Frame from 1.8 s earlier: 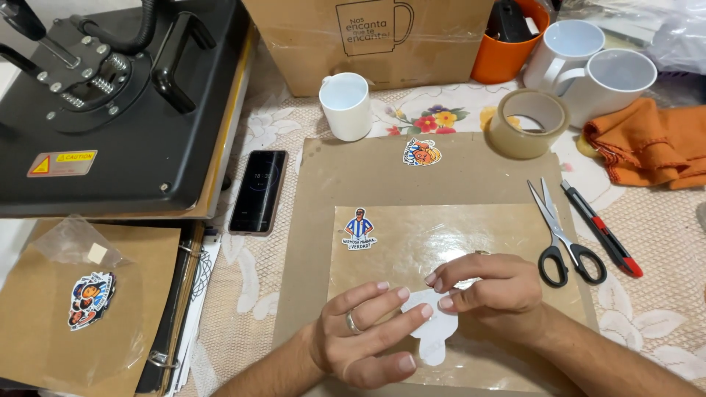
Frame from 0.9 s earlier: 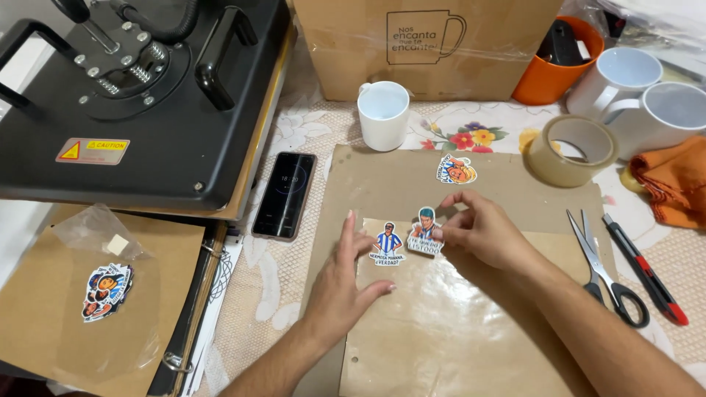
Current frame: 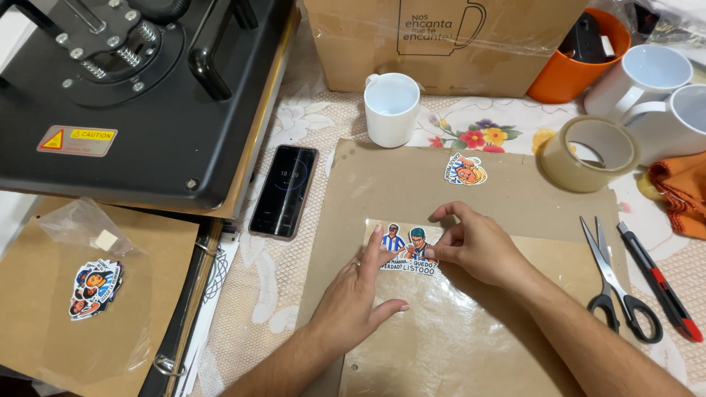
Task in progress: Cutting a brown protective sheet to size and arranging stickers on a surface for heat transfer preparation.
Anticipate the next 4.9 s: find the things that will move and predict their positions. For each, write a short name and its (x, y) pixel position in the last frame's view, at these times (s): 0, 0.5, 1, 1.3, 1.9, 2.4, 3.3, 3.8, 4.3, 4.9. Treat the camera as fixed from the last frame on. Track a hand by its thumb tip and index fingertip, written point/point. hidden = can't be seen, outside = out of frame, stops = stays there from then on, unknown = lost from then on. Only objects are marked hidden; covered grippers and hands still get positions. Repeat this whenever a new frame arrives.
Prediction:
left hand: (408, 306)/(379, 228) (420, 323)/(395, 246) (423, 337)/(404, 250) (420, 338)/(395, 251) (418, 342)/(382, 245) (418, 341)/(385, 246) (419, 342)/(390, 248) stops
right hand: (425, 253)/(434, 225) (426, 254)/(433, 224) (412, 254)/(439, 230) (420, 234)/(435, 228) (437, 238)/(430, 227) (439, 233)/(434, 224) (421, 245)/(410, 221) (416, 262)/(418, 230) (420, 266)/(423, 242) (416, 251)/(422, 229)

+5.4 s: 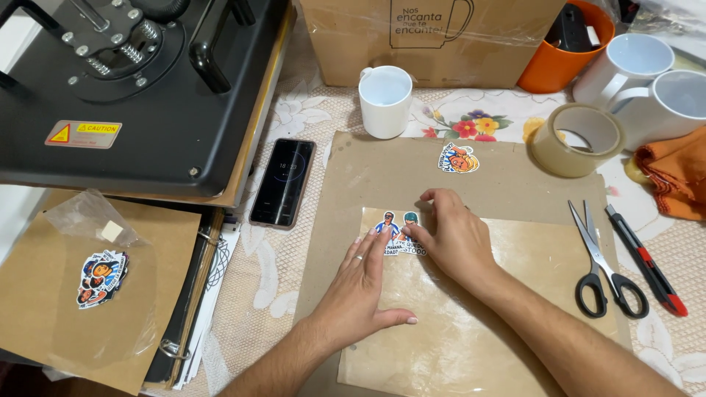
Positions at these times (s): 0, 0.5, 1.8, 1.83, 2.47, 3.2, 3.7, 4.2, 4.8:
sticker of orange-haired figure: (458, 159) (458, 159) (453, 153) (454, 153) (472, 274) (477, 328) (467, 324) (454, 262) (449, 230)
left hand: (417, 321)/(388, 231) (409, 290)/(391, 227) (389, 267)/(373, 218) (389, 267)/(373, 218) (420, 293)/(430, 282) (447, 364)/(452, 354) (452, 347)/(457, 334) (444, 293)/(428, 280) (420, 276)/(412, 252)
right hand: (408, 227)/(425, 203) (413, 224)/(419, 211) (453, 156)/(461, 119) (454, 156)/(461, 117) (497, 285)/(491, 279) (498, 325)/(480, 335) (489, 313)/(464, 324) (464, 254)/(454, 261) (440, 225)/(443, 203)

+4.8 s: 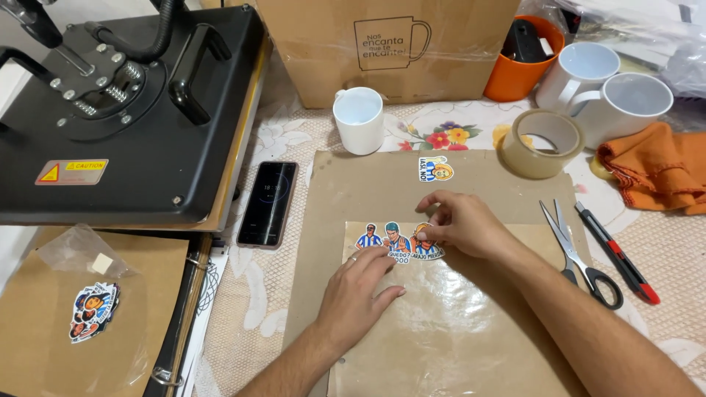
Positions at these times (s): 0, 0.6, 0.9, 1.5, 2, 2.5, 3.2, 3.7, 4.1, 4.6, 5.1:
left hand: (401, 289)/(392, 266) (422, 307)/(409, 269) (429, 316)/(415, 263) (437, 327)/(416, 264) (333, 153)/(334, 152) (336, 112)/(322, 116) (378, 99)/(371, 106) (373, 102)/(375, 109) (378, 110)/(374, 106) (385, 104)/(383, 100) (471, 123)/(465, 121)
right hand: (418, 238)/(420, 215) (417, 235)/(420, 208) (417, 236)/(420, 210) (414, 237)/(430, 207) (422, 221)/(431, 205) (420, 220)/(430, 206) (421, 222)/(430, 207) (420, 223)/(430, 206) (363, 186)/(360, 183) (364, 147)/(360, 148) (353, 136)/(352, 115)

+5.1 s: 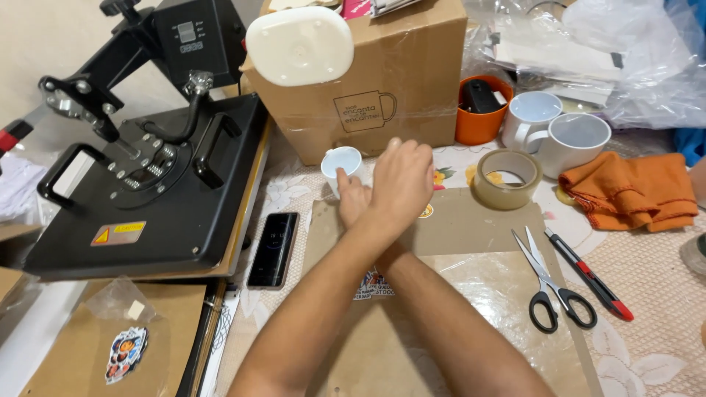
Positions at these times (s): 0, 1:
left hand: (430, 168)/(424, 167) (406, 292)/(403, 287)
right hand: (342, 186)/(340, 169) (519, 294)/(515, 280)

